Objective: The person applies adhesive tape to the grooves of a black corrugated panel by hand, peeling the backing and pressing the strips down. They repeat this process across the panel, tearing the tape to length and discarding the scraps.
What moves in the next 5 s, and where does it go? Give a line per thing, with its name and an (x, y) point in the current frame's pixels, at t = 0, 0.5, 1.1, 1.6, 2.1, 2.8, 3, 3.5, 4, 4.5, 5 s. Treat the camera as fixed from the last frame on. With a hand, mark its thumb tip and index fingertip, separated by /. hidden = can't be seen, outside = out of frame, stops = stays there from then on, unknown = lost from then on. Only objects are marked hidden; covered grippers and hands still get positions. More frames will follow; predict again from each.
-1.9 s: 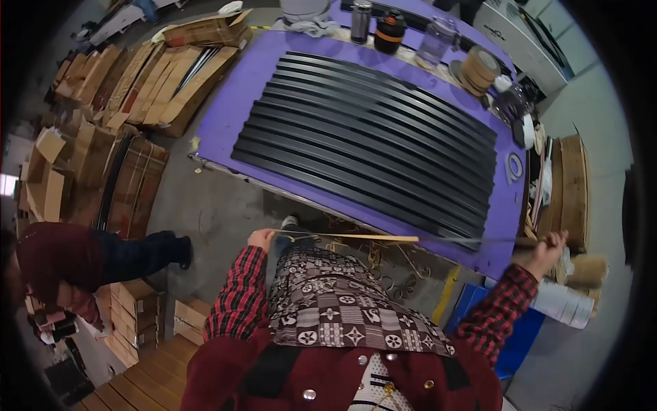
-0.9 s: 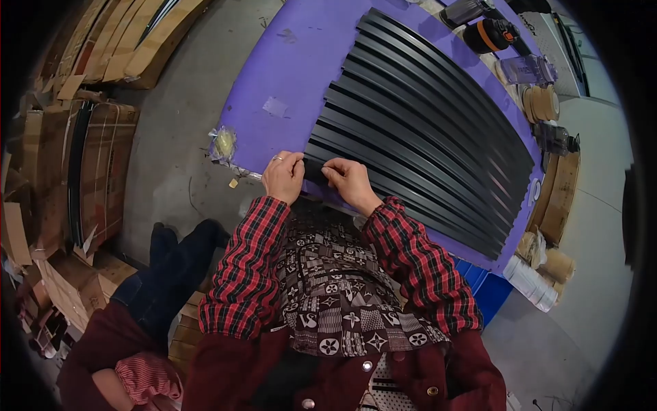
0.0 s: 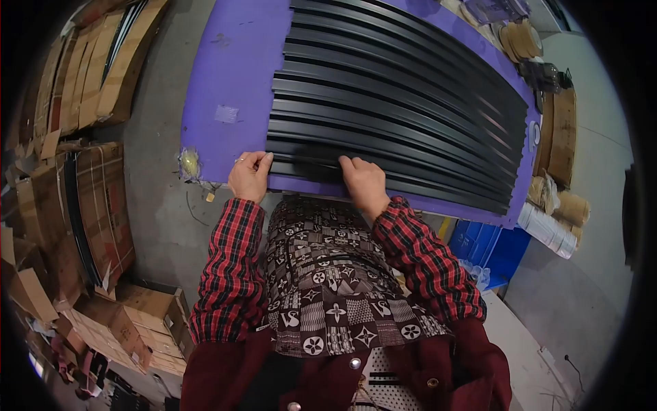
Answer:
black adhesive tape strip with tan backing: (306, 161) (369, 179) (380, 179) (382, 177) (439, 189) (465, 204) (488, 213) (495, 242) (456, 221) (509, 216) (520, 226)
left hand: (270, 155)/(265, 158) (264, 154)/(258, 156) (259, 152)/(255, 158) (259, 152)/(256, 157) (255, 150)/(251, 155) (255, 150)/(250, 156) (255, 143)/(246, 146) (486, 226)/(482, 232) (459, 252)/(465, 260) (474, 247)/(467, 222) (526, 237)/(523, 226)
right hand: (348, 172)/(344, 159) (445, 208)/(446, 199) (448, 196)/(449, 195) (445, 188)/(448, 191) (461, 215)/(459, 214) (491, 224)/(493, 224) (535, 240)/(536, 239) (519, 304)/(519, 300) (443, 224)/(437, 204) (549, 237)/(548, 234) (545, 258)/(548, 253)

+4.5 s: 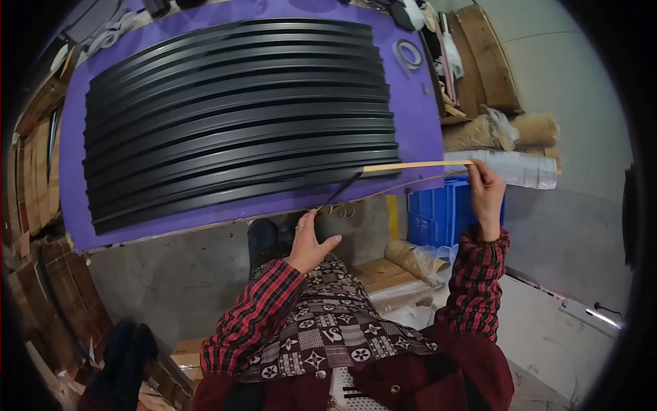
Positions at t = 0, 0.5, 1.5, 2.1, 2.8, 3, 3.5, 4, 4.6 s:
black adhesive tape strip with tan backing: (368, 170) (434, 177) (321, 171) (324, 169) (397, 159) (420, 161) (357, 227) (292, 329) (288, 337)
left hand: (335, 238)/(312, 209) (438, 187)/(426, 173) (198, 191)/(196, 188) (196, 191)/(192, 188) (395, 161)/(393, 158) (401, 161)/(400, 153) (358, 247)/(354, 247) (284, 327)/(279, 328) (295, 319)/(288, 306)
right hand: (470, 166)/(467, 162) (509, 201)/(511, 193) (401, 165)/(401, 164) (399, 160)/(401, 161) (400, 162)/(403, 159) (440, 158)/(439, 154) (449, 186)/(453, 176) (289, 325)/(288, 307) (288, 371)/(276, 372)

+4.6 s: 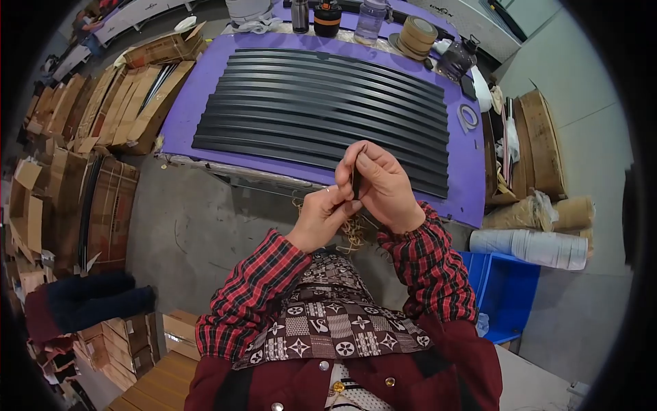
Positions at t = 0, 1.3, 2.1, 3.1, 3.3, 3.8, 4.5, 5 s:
black adhesive tape strip with tan backing: (355, 183) (203, 116) (202, 127) (267, 139) (272, 140) (273, 140) (331, 137) (332, 146)
left hand: (353, 206)/(353, 191) (199, 131)/(198, 131) (198, 127)/(198, 128) (197, 130)/(197, 133) (196, 131)/(197, 134) (195, 131)/(196, 134) (294, 139)/(295, 145) (320, 154)/(322, 166)
right hand: (365, 152)/(352, 162) (202, 99)/(205, 98) (203, 127)/(207, 130) (323, 139)/(325, 140) (327, 144)/(331, 145) (327, 144)/(333, 145) (338, 146)/(343, 145) (334, 157)/(339, 153)

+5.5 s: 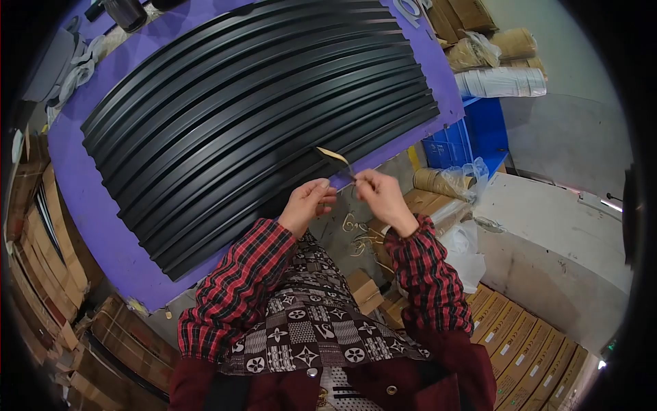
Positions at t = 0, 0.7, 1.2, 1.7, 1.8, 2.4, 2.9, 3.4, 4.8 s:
black adhesive tape strip with tan backing: (335, 156) (366, 130) (423, 142) (367, 130) (365, 130) (357, 135) (355, 136) (408, 107) (405, 121)
left hand: (326, 184)/(333, 186) (368, 182)/(355, 168) (409, 151)/(402, 148) (352, 131)/(355, 137) (353, 130)/(358, 135) (356, 135)/(360, 139) (354, 138)/(362, 141) (350, 139)/(353, 128) (456, 147)/(453, 140)
right hand: (358, 185)/(355, 185) (416, 113)/(415, 108) (499, 123)/(497, 118) (383, 129)/(379, 123) (377, 133)/(372, 125) (366, 132)/(363, 131) (360, 134)/(362, 133) (442, 83)/(440, 83) (445, 117)/(438, 112)

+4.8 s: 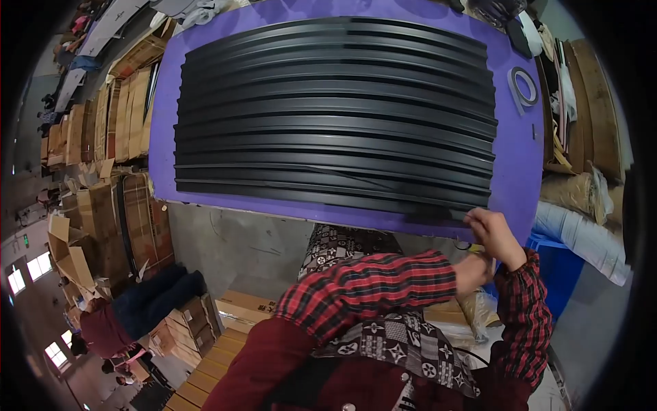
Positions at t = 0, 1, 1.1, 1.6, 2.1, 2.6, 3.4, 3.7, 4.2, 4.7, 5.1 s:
black adhesive tape strip with tan backing: (431, 206) (472, 206) (472, 207) (465, 208) (487, 192) (468, 252) (272, 245) (371, 282) (323, 328) (292, 269) (273, 295)
left hand: (472, 272)/(476, 262) (274, 165)/(272, 162) (274, 165)/(272, 163) (445, 169)/(446, 166) (484, 191)/(484, 187) (460, 267)/(455, 267) (112, 375)/(112, 366) (105, 266)/(106, 260) (302, 339)/(315, 320) (214, 276)/(213, 269) (268, 303)/(266, 288)
right hand: (472, 228)/(469, 218) (486, 195)/(489, 198) (486, 194)/(488, 197) (490, 194)/(492, 194) (491, 195)/(494, 191) (476, 250)/(482, 243) (398, 261)/(389, 242) (459, 298)/(464, 295) (359, 321)/(353, 309) (495, 269)/(496, 262) (275, 304)/(266, 290)

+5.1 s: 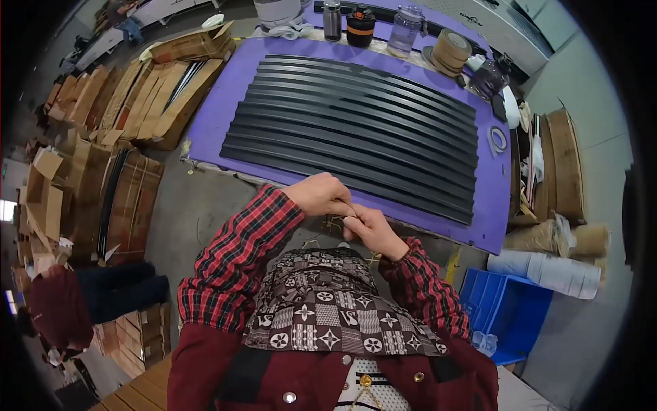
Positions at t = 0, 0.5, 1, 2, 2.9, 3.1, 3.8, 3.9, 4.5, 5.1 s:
black adhesive tape strip with tan backing: (349, 213) (364, 216) (334, 202) (338, 181) (422, 192) (365, 156) (236, 125) (234, 125) (235, 125) (264, 130)
left hand: (350, 211)/(342, 207) (293, 203)/(288, 200) (329, 204)/(331, 195) (307, 197)/(302, 193) (276, 196)/(277, 189) (249, 152)/(249, 147) (231, 128)/(231, 128) (230, 127)/(231, 127) (229, 127)/(230, 126) (233, 131)/(232, 132)
right hand: (346, 223)/(337, 213) (442, 243)/(442, 239) (339, 208)/(328, 202) (415, 159)/(412, 155) (610, 190)/(610, 181) (592, 92)/(589, 83) (239, 122)/(241, 125) (236, 123)/(239, 126) (238, 126)/(242, 129) (299, 136)/(298, 128)

